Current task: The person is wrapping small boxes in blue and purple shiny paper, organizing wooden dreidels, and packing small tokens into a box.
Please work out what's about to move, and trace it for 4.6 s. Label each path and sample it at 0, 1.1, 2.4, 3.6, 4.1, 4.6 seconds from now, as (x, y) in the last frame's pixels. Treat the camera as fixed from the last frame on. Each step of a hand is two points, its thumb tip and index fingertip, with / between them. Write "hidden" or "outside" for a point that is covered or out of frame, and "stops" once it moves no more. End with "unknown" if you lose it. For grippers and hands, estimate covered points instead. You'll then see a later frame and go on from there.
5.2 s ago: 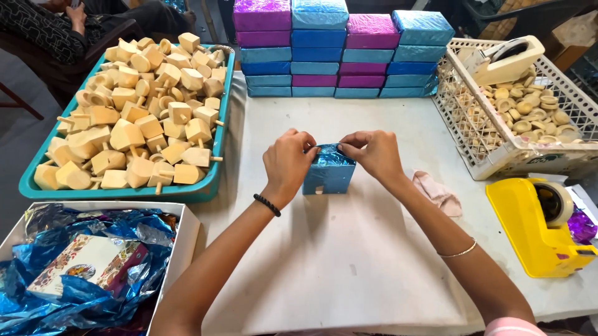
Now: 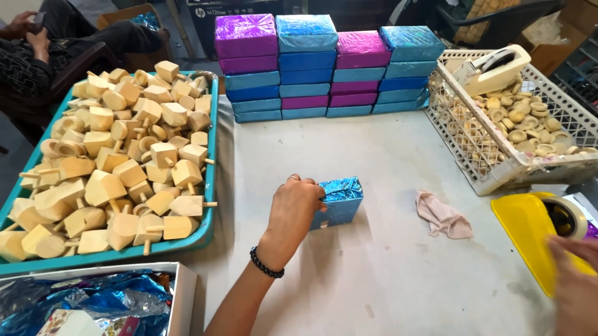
blue foil-wrapped box: (336, 202) (334, 201) (338, 204) (482, 4) (376, 15) (378, 8)
left hand: (320, 204)/(319, 202) (315, 214)/(322, 200) (318, 211)/(325, 202) (405, 62)/(419, 24) (384, 49)/(380, 42) (379, 42)/(385, 12)

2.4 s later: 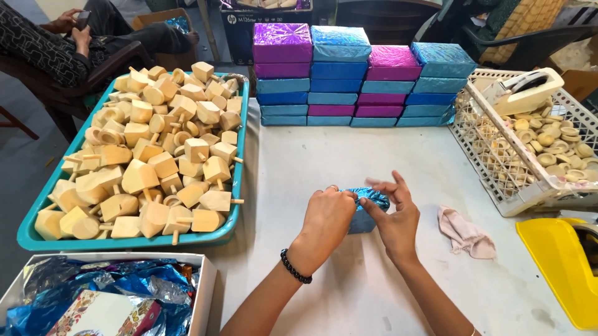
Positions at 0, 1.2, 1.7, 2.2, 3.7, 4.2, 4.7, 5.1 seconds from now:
blue foil-wrapped box: (365, 209) (505, 36) (401, 35) (402, 29) (353, 49) stops
left hand: (337, 216)/(346, 208) (440, 77)/(458, 41) (412, 63)/(408, 56) (408, 56)/(417, 27) unknown
right hand: (363, 201)/(374, 191) (356, 183)/(352, 183) (360, 186)/(360, 180) (357, 191)/(359, 191) (364, 155)/(361, 151) (350, 177)/(347, 175) (334, 187)/(330, 185) (344, 183)/(339, 182)

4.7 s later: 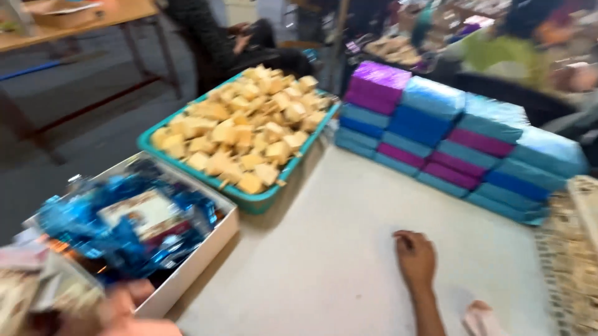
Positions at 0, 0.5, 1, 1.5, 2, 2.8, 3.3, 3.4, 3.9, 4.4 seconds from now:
floral box sleeve with red sides: hidden hidden hidden (44, 243) (108, 113) (374, 170) stops
left hand: (169, 322)/(159, 297) outside (75, 252)/(40, 217) (75, 252)/(47, 220) (141, 150)/(116, 128) (345, 161)/(358, 153) (331, 142)/(317, 121) (327, 139)/(316, 121) (327, 128)/(310, 119) (333, 119)/(316, 111)
right hand: (400, 241)/(397, 235) (408, 246)/(405, 243) (417, 250)/(415, 247) (417, 255)/(416, 248) (404, 256)/(404, 246) stops

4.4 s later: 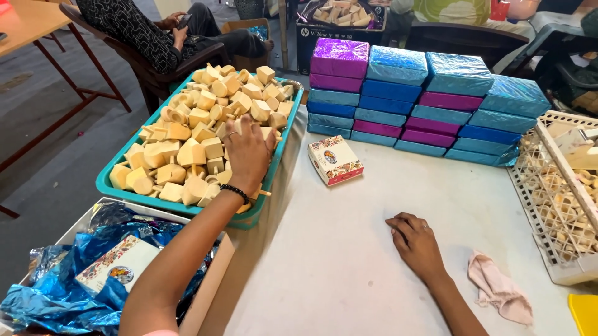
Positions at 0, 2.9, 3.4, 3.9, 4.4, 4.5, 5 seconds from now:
round wooden token: hidden hidden hidden hidden (406, 204) (406, 204) (356, 188)
round wooden token: hidden hidden hidden hidden (457, 187) (457, 189) (513, 197)
round wooden token: hidden hidden hidden hidden (450, 205) (450, 210) (487, 216)
left hand: (273, 130)/(253, 128) (342, 192)/(345, 188) (340, 191)/(343, 186) (343, 192)/(345, 187) (341, 199)/(345, 195) stops

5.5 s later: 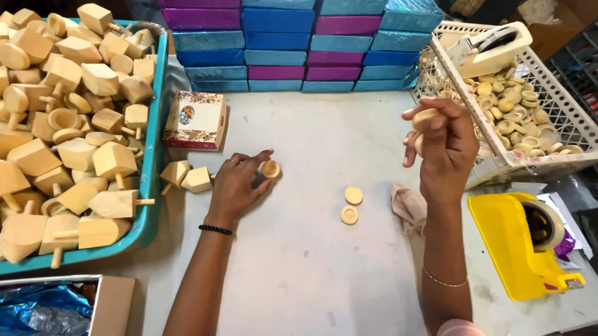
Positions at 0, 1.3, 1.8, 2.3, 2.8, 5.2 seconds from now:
round wooden token: (353, 195) (353, 195) (355, 197) (331, 188) stops
round wooden token: (349, 215) (349, 215) (351, 211) (351, 199) stops
round wooden token: (425, 119) (297, 211) (297, 211) (297, 211) (297, 211) (308, 158)
round wooden token: (420, 144) (370, 249) (370, 249) (370, 249) (369, 235) (338, 227)
left hand: (271, 179)/(269, 152) (275, 191)/(271, 154) (347, 201)/(353, 190) (283, 192)/(281, 170) (231, 212)/(234, 203) unknown
right hand: (438, 119)/(435, 103) (415, 160)/(375, 140) (432, 156)/(411, 143) (407, 153)/(401, 147) (365, 248)/(362, 232) (313, 166)/(301, 158)

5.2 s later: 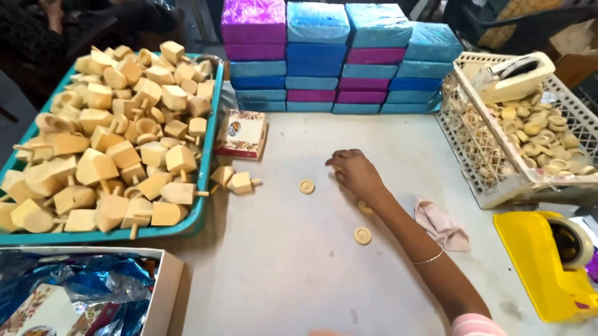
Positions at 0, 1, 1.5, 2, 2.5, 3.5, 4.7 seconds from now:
floral box sleeve with red sides: (242, 133) (242, 133) (242, 133) (242, 133) (242, 133) (248, 130) (227, 125)
wooden dreidel: (240, 183) (240, 183) (240, 183) (240, 183) (247, 170) hidden (252, 184)
round wooden token: (365, 206) (365, 206) (367, 241) hidden hidden hidden hidden
round wooden token: (363, 235) (375, 242) hidden hidden hidden hidden hidden
pale pink cloth: (440, 224) (440, 224) (440, 224) (425, 217) (361, 190) (349, 142) (399, 173)
right hand: (341, 176)/(330, 169) (381, 258)/(364, 245) (376, 252)/(363, 244) (440, 238)/(425, 213) (368, 188)/(359, 186) (354, 136)/(348, 131) (408, 173)/(406, 163)

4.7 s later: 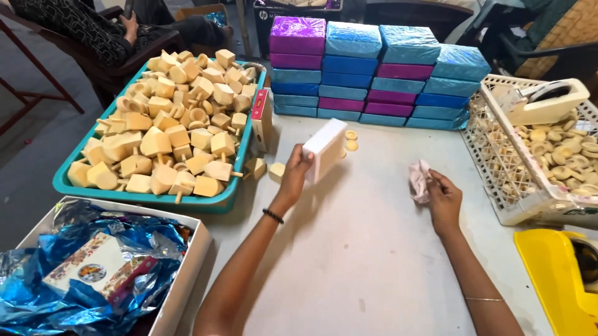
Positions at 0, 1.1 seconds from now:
white inner box tray: (325, 149) (339, 181)
pale pink cloth: (420, 180) (346, 174)
left hand: (313, 155)/(311, 151) (336, 203)/(324, 184)
right hand: (428, 180)/(427, 171) (348, 200)/(348, 174)

